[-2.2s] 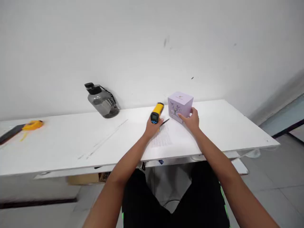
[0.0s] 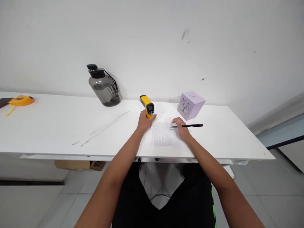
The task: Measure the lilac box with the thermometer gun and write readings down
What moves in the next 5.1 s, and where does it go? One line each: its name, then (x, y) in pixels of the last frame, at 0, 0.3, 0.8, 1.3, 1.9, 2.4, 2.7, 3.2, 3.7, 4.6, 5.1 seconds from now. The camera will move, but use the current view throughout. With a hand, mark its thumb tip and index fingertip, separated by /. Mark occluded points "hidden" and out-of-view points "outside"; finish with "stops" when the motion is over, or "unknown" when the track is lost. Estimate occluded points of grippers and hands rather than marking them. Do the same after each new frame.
right hand: (177, 120)/(174, 125) (170, 125)/(171, 127) (170, 124)/(173, 130) (169, 126)/(173, 130) (170, 125)/(174, 129) stops

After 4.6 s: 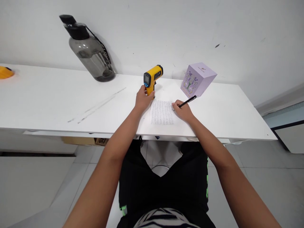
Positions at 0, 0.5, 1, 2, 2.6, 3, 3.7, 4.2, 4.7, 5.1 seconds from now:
yellow and black thermometer gun: (152, 77) (152, 77) (152, 77) (150, 80) (150, 80) (151, 80) (151, 80) (153, 80) (158, 81) (159, 82)
lilac box: (198, 80) (198, 80) (198, 80) (196, 82) (180, 79) (178, 80) (178, 79) (179, 79) stops
black pen: (186, 102) (187, 103) (174, 113) (170, 113) stops
left hand: (154, 93)/(151, 88) (154, 92)/(151, 88) (153, 92)/(149, 86) (154, 94)/(149, 91) (153, 95)/(145, 85) (153, 97)/(148, 91) (156, 92)/(140, 80) (156, 90)/(148, 82) (161, 89)/(156, 85) (162, 90)/(158, 86)
right hand: (173, 104)/(177, 109) (172, 101)/(177, 108) (174, 106)/(169, 103) (187, 89)/(213, 79) (175, 96)/(192, 79) (174, 93)/(190, 80) (175, 91)/(194, 81) (173, 92)/(186, 77) (171, 83)/(182, 71) (171, 86)/(184, 74)

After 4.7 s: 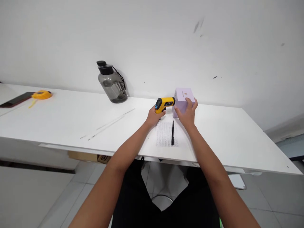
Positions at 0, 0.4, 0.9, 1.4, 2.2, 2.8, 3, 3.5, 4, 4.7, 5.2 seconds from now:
lilac box: (183, 102) (184, 101) (180, 104) (180, 104) (180, 104) (180, 104) (180, 104) (180, 103) (182, 101) (199, 103) (200, 103)
right hand: (175, 106)/(186, 96) (175, 108)/(187, 99) (174, 112)/(185, 101) (174, 112)/(185, 101) (174, 112)/(185, 101) (174, 112)/(185, 101) (174, 111)/(185, 101) (174, 111)/(185, 101) (173, 110)/(185, 100) (190, 104)/(205, 97) (193, 105)/(208, 98)

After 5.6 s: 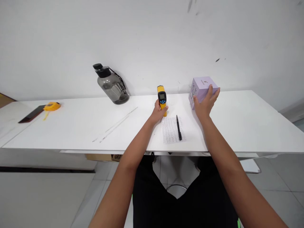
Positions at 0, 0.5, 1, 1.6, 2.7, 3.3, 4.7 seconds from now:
black pen: (179, 127) (179, 127) (179, 127) (179, 127) (198, 119) (192, 117) (194, 117)
right hand: (195, 95)/(210, 85) (196, 95)/(210, 85) (195, 95)/(210, 85) (188, 98)/(200, 86) (183, 112)/(180, 120) (178, 118)/(182, 124) (179, 117)/(182, 124)

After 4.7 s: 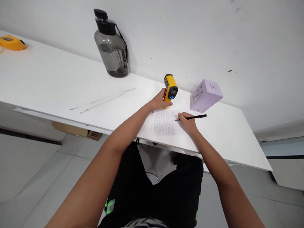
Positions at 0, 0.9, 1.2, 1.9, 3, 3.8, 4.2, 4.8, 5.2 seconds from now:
yellow and black thermometer gun: (171, 88) (171, 88) (172, 88) (171, 88) (169, 88) (167, 89) (169, 89) (173, 94) (173, 96)
lilac box: (206, 96) (206, 96) (206, 96) (206, 96) (206, 96) (204, 98) (204, 97) (198, 90) (194, 90)
black pen: (192, 117) (192, 117) (194, 117) (193, 117) (186, 124) (181, 125) stops
left hand: (172, 104)/(169, 94) (172, 105)/(170, 94) (172, 104)/(170, 94) (172, 104)/(169, 94) (168, 102)/(167, 92) (173, 99)/(168, 94) (174, 99)/(170, 94) (175, 104)/(172, 99) (176, 105)/(172, 102)
right hand: (178, 114)/(179, 121) (179, 114)/(180, 121) (179, 113)/(181, 121) (178, 113)/(179, 121) (180, 114)/(178, 113) (198, 106)/(217, 102) (193, 105)/(211, 102) (183, 102)/(206, 97) (181, 105)/(204, 96)

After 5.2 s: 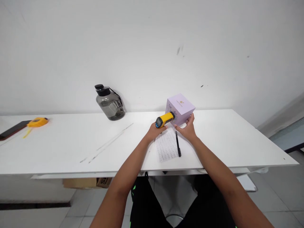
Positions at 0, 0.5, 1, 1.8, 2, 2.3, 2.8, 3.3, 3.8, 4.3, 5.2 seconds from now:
lilac box: (180, 110) (179, 110) (179, 110) (179, 110) (178, 110) (178, 110) (178, 110) (178, 110) (179, 110) (180, 110) (192, 110)
right hand: (174, 125)/(190, 111) (175, 126)/(190, 111) (174, 126)/(190, 110) (174, 127)/(189, 110) (174, 126)/(188, 110) (174, 127)/(189, 110) (174, 127)/(189, 110) (174, 127)/(189, 111) (174, 126)/(189, 111) (175, 125)/(190, 110) (185, 120)/(201, 111)

